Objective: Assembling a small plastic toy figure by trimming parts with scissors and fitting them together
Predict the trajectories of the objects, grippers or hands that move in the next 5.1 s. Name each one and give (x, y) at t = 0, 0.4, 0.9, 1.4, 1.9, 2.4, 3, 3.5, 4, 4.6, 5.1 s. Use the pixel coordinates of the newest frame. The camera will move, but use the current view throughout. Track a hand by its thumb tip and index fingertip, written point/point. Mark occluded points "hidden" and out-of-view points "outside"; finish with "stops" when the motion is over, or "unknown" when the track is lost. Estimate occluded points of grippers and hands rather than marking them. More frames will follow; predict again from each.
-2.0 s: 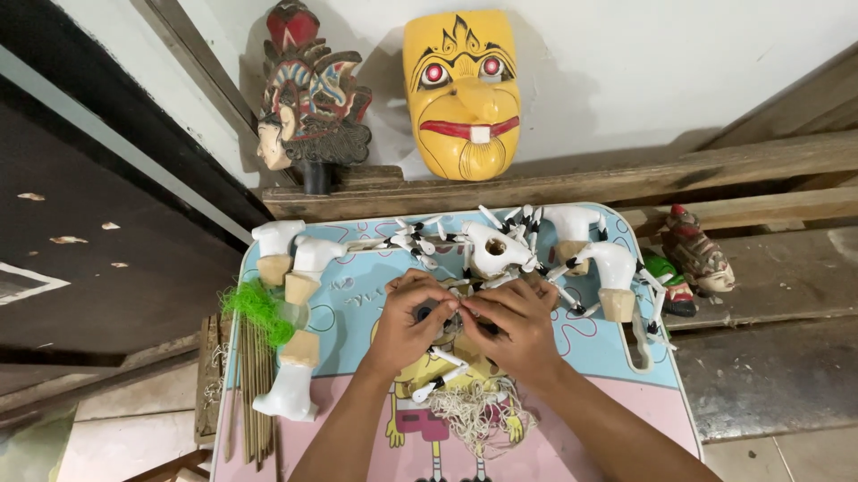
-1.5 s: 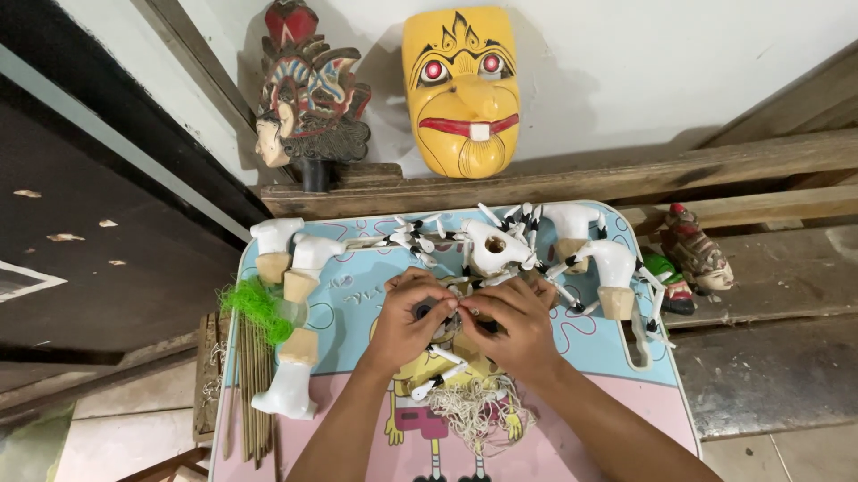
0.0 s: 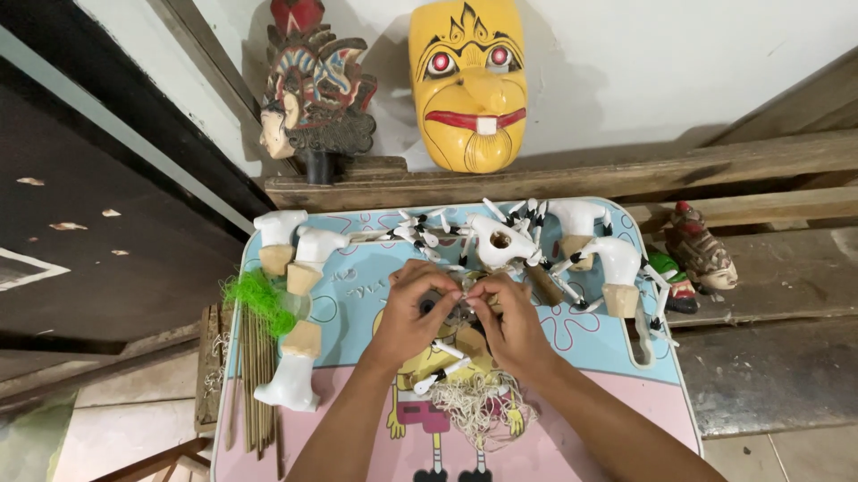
right hand: (472, 300)/(473, 296) (473, 299)/(471, 292) (469, 304)/(478, 282) (468, 302)/(470, 295) (469, 294)/(461, 283) (469, 301)/(474, 296) (460, 308)/(464, 277) (470, 311)/(469, 305) (472, 300)/(474, 291) stops

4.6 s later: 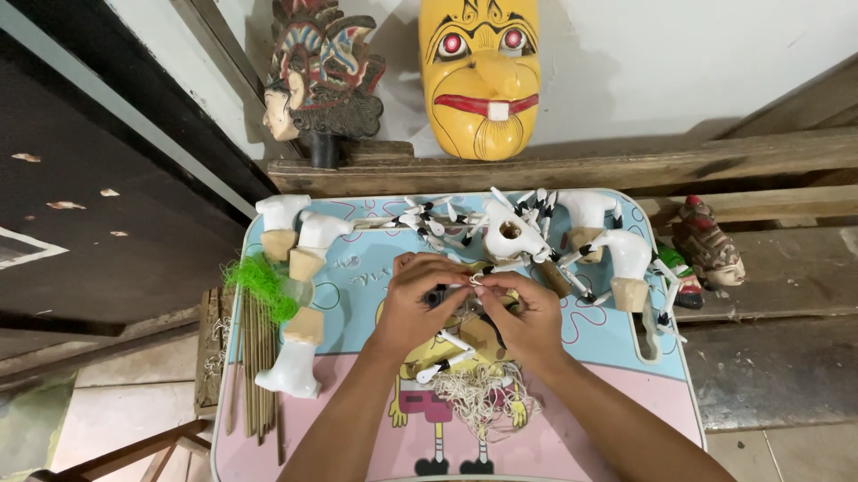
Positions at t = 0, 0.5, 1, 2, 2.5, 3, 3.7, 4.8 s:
white and black jointed puppet arm: (460, 289) (458, 292) (458, 284) (460, 288) (464, 290) (479, 297) (478, 296) (467, 300)
right hand: (477, 291)/(480, 282) (479, 289)/(479, 280) (477, 285)/(480, 277) (481, 288)/(483, 279) (481, 288)/(483, 279) (486, 289)/(489, 280) (483, 289)/(488, 280) (467, 306)/(467, 304)

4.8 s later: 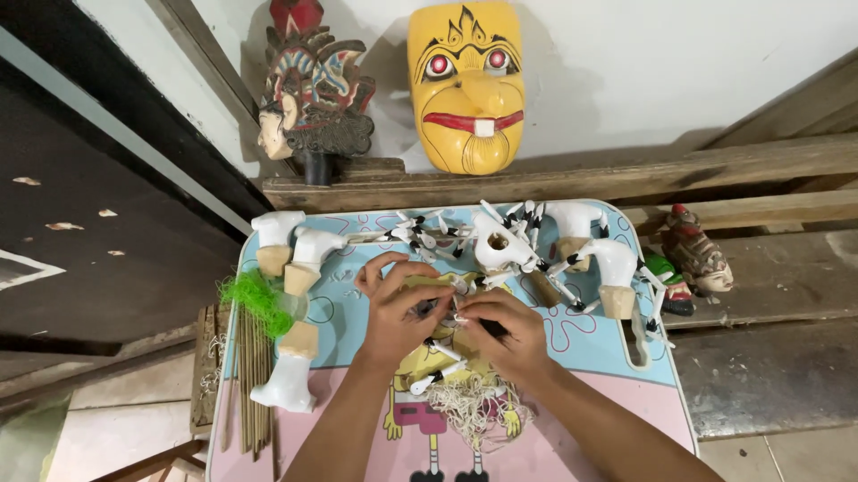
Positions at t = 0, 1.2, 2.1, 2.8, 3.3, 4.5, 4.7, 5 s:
black-handled scissors: (492, 328) (492, 328) (492, 328) (492, 333) (505, 345) (488, 331) stops
short piece of white string: (456, 292) (418, 295) (424, 292) (427, 288) stops
left hand: (449, 288)/(451, 294) (429, 287)/(431, 292) stops
right hand: (457, 316)/(457, 313) (450, 317)/(461, 285) (453, 309)/(453, 294) (499, 341)/(500, 329) (521, 366)/(518, 351) (479, 338)/(478, 349) (477, 333)/(477, 344) (479, 333)/(474, 343)

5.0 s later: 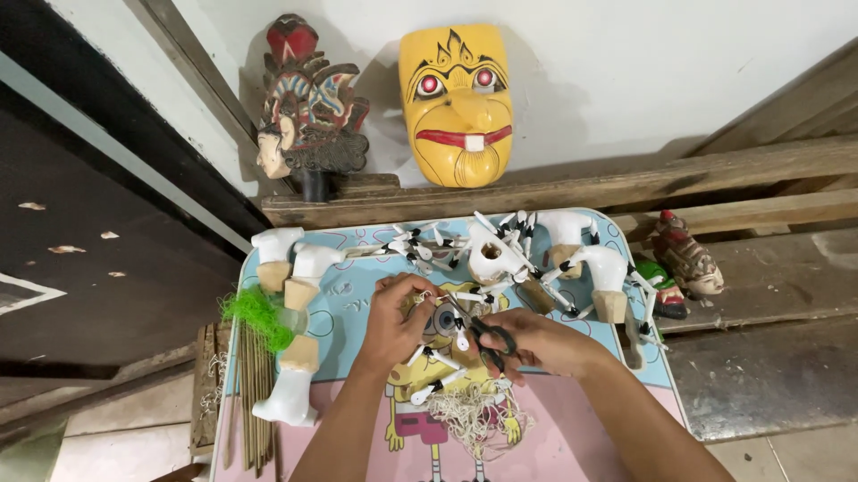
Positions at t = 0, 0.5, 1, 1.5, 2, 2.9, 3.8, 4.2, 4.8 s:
white and black jointed puppet arm: (460, 308) (462, 308) (466, 306) (467, 305) (466, 305) (465, 296) stops
black-handled scissors: (483, 333) (482, 330) (477, 327) (474, 325) (475, 325) (474, 323) stops
right hand: (476, 339)/(471, 350) (475, 334)/(479, 350) (472, 327)/(474, 344) (468, 329)/(470, 343) (469, 327)/(471, 342) (471, 324)/(470, 339) (457, 336)/(458, 347) (458, 333)/(465, 345) (461, 324)/(466, 339)

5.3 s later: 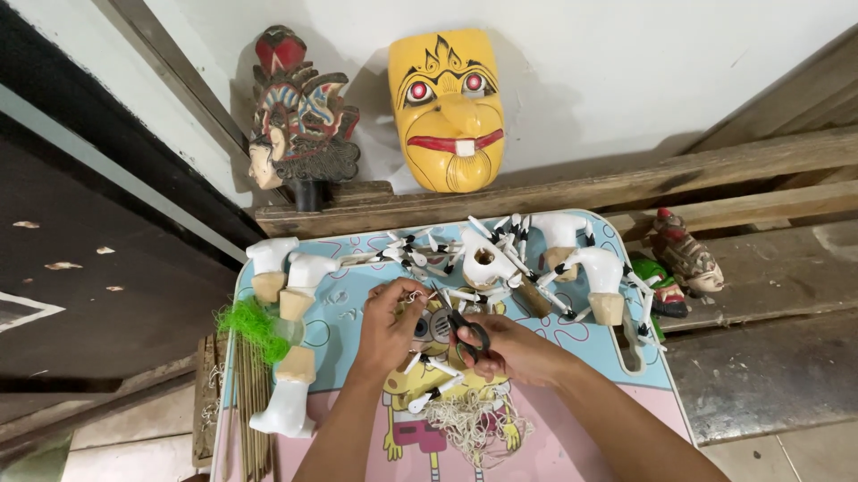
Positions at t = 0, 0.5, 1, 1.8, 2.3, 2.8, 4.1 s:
black-handled scissors: (461, 327) (462, 326) (460, 326) (493, 341) (501, 349) (502, 356) hidden
short piece of white string: (414, 296) (415, 296) (415, 295) (410, 281) (409, 278) hidden hidden
left hand: (422, 298)/(426, 299) (423, 298)/(427, 299) (421, 298)/(425, 299) (409, 287)/(404, 289) (410, 282)/(403, 275) (408, 301)/(423, 293) (429, 295)/(429, 283)
right hand: (457, 330)/(458, 342) (458, 329)/(460, 341) (454, 330)/(456, 343) (515, 365)/(498, 344) (522, 368)/(522, 352) (518, 387)/(521, 370) (466, 326)/(473, 317)

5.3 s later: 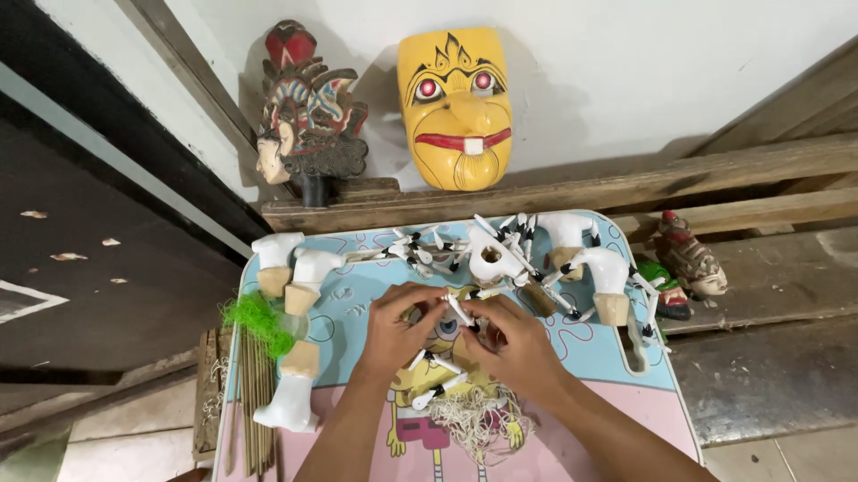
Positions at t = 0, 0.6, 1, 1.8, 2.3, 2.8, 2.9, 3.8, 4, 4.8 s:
white and black jointed puppet arm: (461, 312) (449, 299) (450, 301) (456, 303) (457, 307) (460, 311) (459, 312) (463, 318) stops
left hand: (448, 302)/(446, 292) (448, 308)/(441, 296) (449, 316)/(442, 304) (452, 320)/(444, 302) (451, 314)/(448, 304) stops

